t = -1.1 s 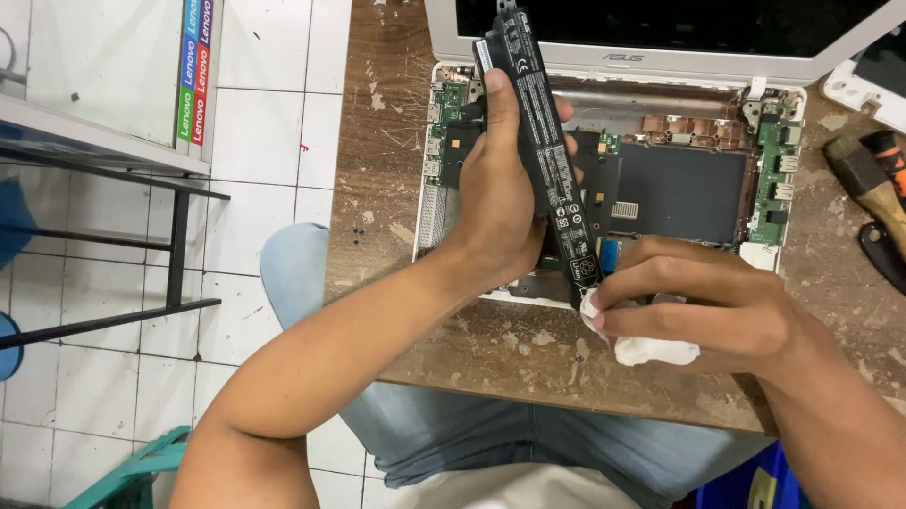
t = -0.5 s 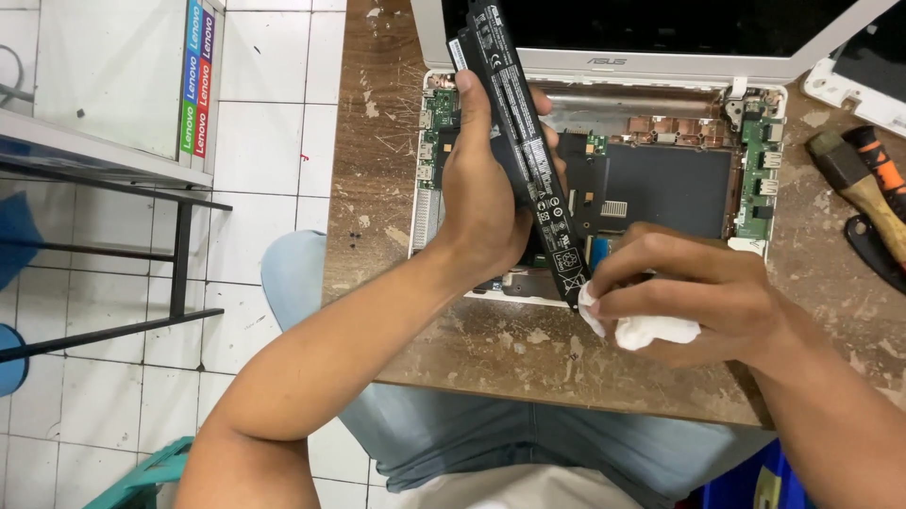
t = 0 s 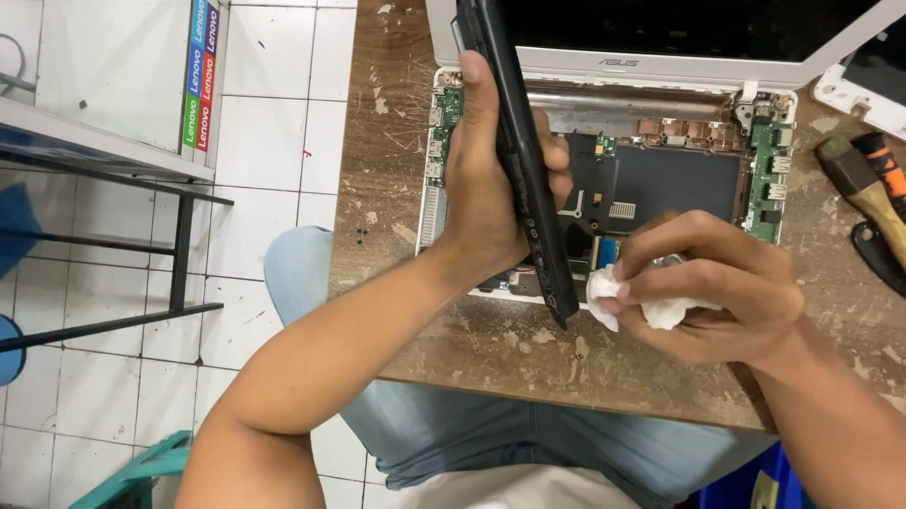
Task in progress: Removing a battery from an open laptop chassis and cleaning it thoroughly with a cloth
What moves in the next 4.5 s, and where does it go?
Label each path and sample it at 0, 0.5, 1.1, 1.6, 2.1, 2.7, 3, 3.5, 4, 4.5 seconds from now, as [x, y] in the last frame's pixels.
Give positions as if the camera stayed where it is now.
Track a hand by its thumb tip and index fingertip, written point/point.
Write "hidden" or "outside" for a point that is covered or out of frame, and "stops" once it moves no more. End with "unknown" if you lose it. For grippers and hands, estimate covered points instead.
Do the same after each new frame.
long black laptop battery: [518, 153] [497, 153] [495, 161] [535, 177] [604, 227] [607, 241] [585, 220] [584, 217] [553, 177] [535, 164]
crumpled white cloth: [644, 300] [601, 320] [610, 320] [599, 332] [634, 282] [796, 152] [770, 163] [757, 234] [660, 275] [671, 189]
left hand: [472, 69]/[545, 148] [496, 82]/[513, 152] [482, 84]/[514, 140] [547, 113]/[550, 171] [588, 155]/[614, 239] [606, 151]/[627, 238] [597, 170]/[611, 224] [595, 146]/[615, 213] [536, 95]/[585, 161] [488, 70]/[558, 135]
right hand: [604, 298]/[626, 290] [577, 327]/[579, 319] [576, 328]/[586, 313] [571, 331]/[577, 318] [586, 282]/[611, 264] [746, 117]/[786, 124] [718, 135]/[761, 134] [716, 215]/[744, 217] [635, 253]/[639, 266] [627, 199]/[651, 179]

